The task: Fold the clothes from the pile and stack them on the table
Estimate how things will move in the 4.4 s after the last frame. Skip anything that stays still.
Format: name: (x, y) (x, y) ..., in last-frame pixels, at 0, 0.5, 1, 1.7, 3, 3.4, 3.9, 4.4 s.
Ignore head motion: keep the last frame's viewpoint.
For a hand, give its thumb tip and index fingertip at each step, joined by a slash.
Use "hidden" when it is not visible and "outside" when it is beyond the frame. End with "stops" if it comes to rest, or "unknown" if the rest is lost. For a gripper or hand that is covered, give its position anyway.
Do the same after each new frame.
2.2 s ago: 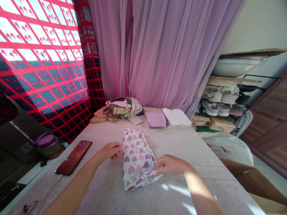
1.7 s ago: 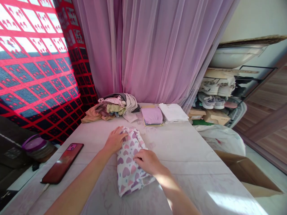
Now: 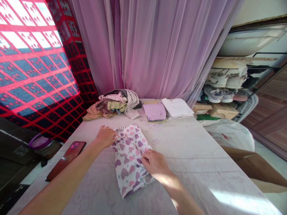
white heart-print shorts: (131, 160) (134, 159) (137, 158) (139, 158) (136, 147) (133, 134) (136, 138) (141, 146)
left hand: (115, 138)/(114, 140) (135, 122)/(135, 123) (138, 125)/(138, 122) (129, 151)/(131, 144) (115, 147)/(116, 139) (113, 129)/(116, 132) (113, 131)/(115, 129) (117, 135)/(118, 134)
right hand: (143, 158)/(144, 165) (151, 156)/(152, 162) (155, 153)/(153, 154) (161, 163)/(157, 152) (155, 155)/(150, 144) (154, 125)/(152, 124) (159, 121)/(155, 119) (162, 124)/(159, 122)

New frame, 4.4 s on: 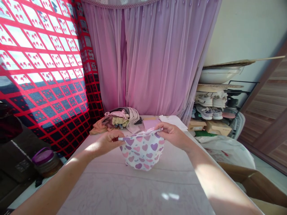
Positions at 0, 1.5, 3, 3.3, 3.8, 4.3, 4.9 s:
white heart-print shorts: (142, 149) (151, 166) (151, 172) (151, 171) (150, 171) (150, 170) (144, 150)
left hand: (124, 142)/(124, 142) (135, 159)/(141, 153) (136, 178)/(141, 168) (138, 180)/(142, 167) (132, 191)/(143, 177) (135, 174)/(144, 168) (126, 136)/(125, 136)
right hand: (155, 133)/(154, 132) (168, 155)/(171, 160) (164, 156)/(167, 160) (164, 154)/(167, 158) (162, 153)/(165, 158) (162, 153)/(166, 159) (163, 143)/(160, 144)

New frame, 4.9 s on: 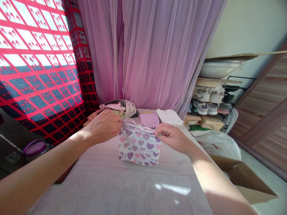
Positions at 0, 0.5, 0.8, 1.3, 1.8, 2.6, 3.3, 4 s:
white heart-print shorts: (139, 143) (136, 144) (132, 149) (131, 150) (130, 157) (128, 170) (133, 161) (135, 128)
left hand: (120, 130)/(119, 129) (116, 122)/(117, 122) (113, 126)/(115, 126) (111, 127)/(112, 128) (113, 132)/(115, 136) (114, 151)/(115, 152) (115, 145)/(113, 149) (115, 98)/(119, 94)
right hand: (159, 136)/(155, 138) (156, 141)/(148, 146) (151, 153)/(139, 157) (150, 152)/(138, 151) (151, 158)/(144, 163) (142, 181)/(140, 187) (152, 149)/(153, 157) (155, 104)/(153, 104)

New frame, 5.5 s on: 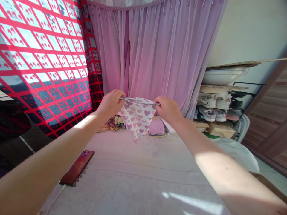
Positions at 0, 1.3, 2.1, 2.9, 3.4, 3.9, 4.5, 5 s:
white heart-print shorts: (138, 116) (138, 168) (139, 168) (141, 169) (139, 169) (139, 167) stops
left hand: (121, 100)/(124, 98) (140, 140)/(134, 142) (143, 135)/(142, 135) (146, 145)/(151, 144) (152, 171)/(152, 154) (154, 172)/(153, 155) (126, 154)/(126, 157) (124, 153)/(125, 154)
right hand: (158, 105)/(154, 104) (164, 189)/(155, 187) (163, 190)/(156, 187) (163, 190)/(160, 192) (164, 188)/(158, 188) (154, 154)/(153, 146) (148, 161)/(145, 155) (143, 164)/(143, 159)

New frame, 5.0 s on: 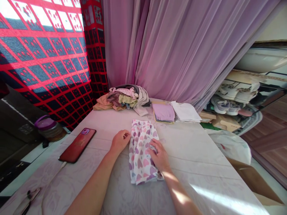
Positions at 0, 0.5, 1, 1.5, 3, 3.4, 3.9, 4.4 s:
left hand: (129, 136)/(130, 137) (133, 135)/(133, 138) (132, 132)/(132, 138) (136, 148)/(132, 146) (129, 126)/(129, 126) (133, 126)/(130, 126) (136, 145)/(138, 144) (143, 177)/(141, 179)
right hand: (150, 148)/(149, 144) (148, 148)/(147, 150) (147, 148)/(146, 146) (148, 148)/(146, 146) (147, 149)/(145, 144) (144, 150)/(145, 143) stops

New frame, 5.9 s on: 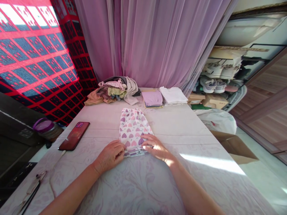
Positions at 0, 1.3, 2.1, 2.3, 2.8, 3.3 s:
white heart-print shorts: (135, 131) (138, 135) (135, 127) (135, 124) stops
left hand: (122, 151)/(123, 156) (140, 157)/(139, 153) (135, 144)/(141, 138) (134, 145)/(141, 139) (124, 132)/(126, 134) (126, 122)/(123, 127)
right hand: (144, 147)/(142, 148) (128, 115)/(130, 109) (131, 110)/(129, 104) (137, 125)/(134, 119) (136, 135)/(134, 126) (137, 135)/(133, 127)

